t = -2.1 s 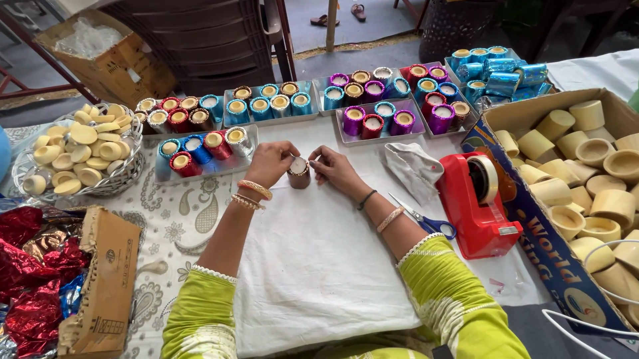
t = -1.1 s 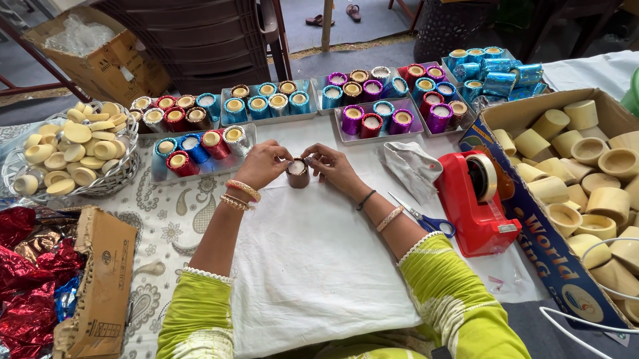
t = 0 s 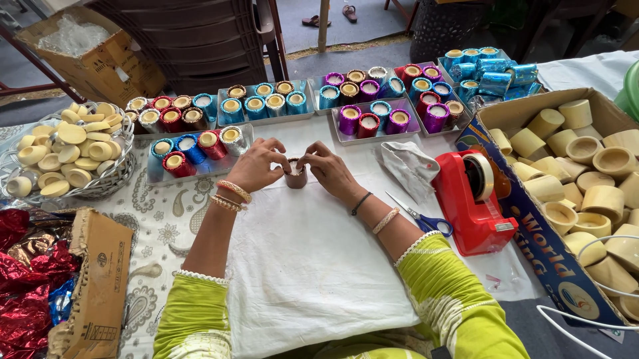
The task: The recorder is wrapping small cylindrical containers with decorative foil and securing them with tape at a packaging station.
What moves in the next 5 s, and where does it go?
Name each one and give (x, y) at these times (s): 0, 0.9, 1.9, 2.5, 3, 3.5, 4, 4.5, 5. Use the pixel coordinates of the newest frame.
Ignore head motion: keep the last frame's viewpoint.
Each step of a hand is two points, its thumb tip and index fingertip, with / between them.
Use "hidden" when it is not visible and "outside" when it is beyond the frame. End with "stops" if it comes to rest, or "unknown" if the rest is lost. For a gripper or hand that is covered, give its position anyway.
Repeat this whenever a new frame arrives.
brown foil-wrapped cylinder: (296, 175) (296, 174) (296, 168) (291, 163) (286, 161) (271, 154) (201, 156) (205, 161) (199, 161)
left hand: (284, 171)/(287, 172) (286, 171)/(288, 170) (299, 182)/(297, 141) (299, 177)/(292, 138) (295, 173)/(288, 136) (280, 166)/(270, 129) (210, 165)/(196, 130) (215, 172)/(204, 135) (191, 145)/(186, 126)
right hand: (311, 166)/(297, 165) (309, 167)/(298, 166) (319, 154)/(310, 146) (316, 155)/(312, 150) (317, 160)/(313, 155) stops

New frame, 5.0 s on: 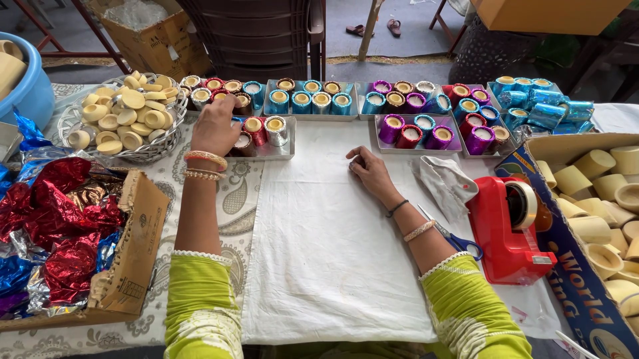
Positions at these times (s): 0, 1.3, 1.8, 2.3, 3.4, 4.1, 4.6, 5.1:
bare cream cylindrical container: hidden hidden (581, 167) (413, 137) (338, 164) (331, 150) (346, 154) (361, 159)
small white wiping rag: (444, 182) (444, 182) (444, 182) (444, 182) (348, 160) (371, 155) (343, 142) (359, 183)
left hand: (238, 124)/(236, 106) (361, 189)/(361, 159) (362, 187)/(361, 158) (368, 186)/(368, 143) (346, 176)/(342, 154) (339, 163)/(334, 140) (341, 158)/(342, 141) (362, 171)/(358, 160)
right hand: (351, 164)/(350, 159) (578, 118)/(582, 116) (578, 172)/(587, 161) (407, 153)/(420, 137) (353, 167)/(340, 157) (369, 144)/(365, 138) (336, 158)/(346, 135) (367, 143)/(357, 145)

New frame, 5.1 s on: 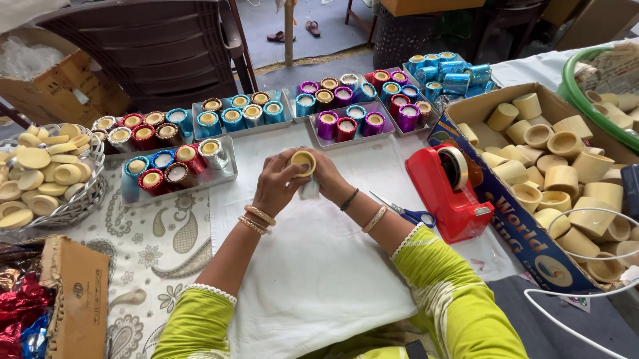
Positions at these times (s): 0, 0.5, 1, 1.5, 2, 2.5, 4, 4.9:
bare cream cylindrical container: (303, 165) (294, 168) (291, 175) stops
small white wiping rag: (309, 187) (381, 170) (389, 161) stops
copper-and-silver foil sheet: hidden outside outside outside outside outside outside (44, 214)
small blue foil scrap: (36, 337) (36, 337) (36, 337) (36, 337) hidden hidden hidden (87, 272)
left hand: (308, 176)/(300, 167) (298, 179)/(290, 167) (256, 158)/(248, 157) (223, 173)/(215, 173) (45, 226)/(40, 216) outside (47, 298)/outside (31, 284)/(22, 256)
right hand: (306, 147)/(297, 152) (364, 163)/(367, 154) (319, 183)/(335, 181) (320, 184)/(339, 179) (318, 185)/(337, 182) (317, 184)/(334, 182) (88, 234)/(87, 226) (84, 161)/(78, 157)

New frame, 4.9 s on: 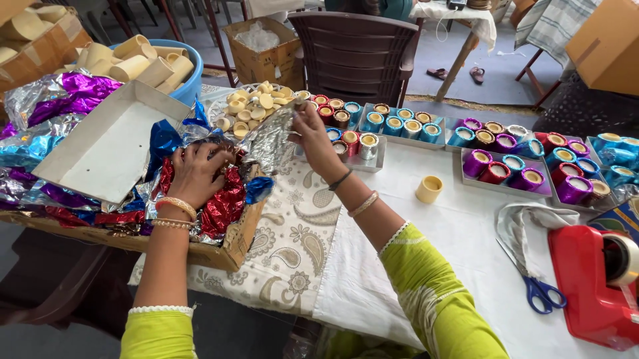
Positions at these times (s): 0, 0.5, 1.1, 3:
copper-and-silver foil sheet: (270, 138) (369, 168) (441, 176) (470, 165)
small blue foil scrap: (259, 188) (371, 212) (417, 217) hidden
left hand: (223, 179)/(229, 159) (210, 162)/(213, 157) (433, 231)/(424, 218) unknown
right hand: (293, 115)/(290, 110) (383, 141)/(380, 135) (457, 153)/(454, 146) (468, 142)/(465, 134)

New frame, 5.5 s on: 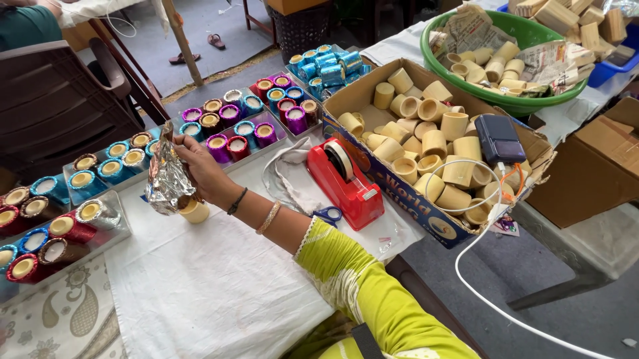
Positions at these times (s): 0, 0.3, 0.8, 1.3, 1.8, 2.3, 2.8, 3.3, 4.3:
copper-and-silver foil sheet: (169, 177) (172, 184) (167, 190) (171, 183) (184, 178) (171, 179) (189, 175) (179, 171) (162, 191)
right hand: (174, 142)/(168, 140) (166, 153)/(162, 152) (178, 154)/(169, 161) (176, 167)/(173, 165) (194, 139)/(193, 133) (187, 156)/(184, 141) (206, 128)/(202, 124) (195, 125)/(199, 118) (179, 182)/(159, 172)

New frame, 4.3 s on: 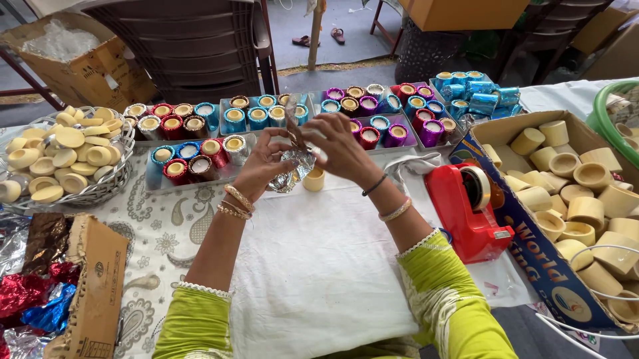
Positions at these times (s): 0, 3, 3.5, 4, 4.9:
copper-and-silver foil sheet: (294, 155) (323, 139) (321, 141) (324, 148) (298, 171)
right hand: (309, 152)/(301, 137) (324, 141)/(322, 133) (324, 141)/(323, 135) (322, 145)/(318, 137) (315, 152)/(316, 153)

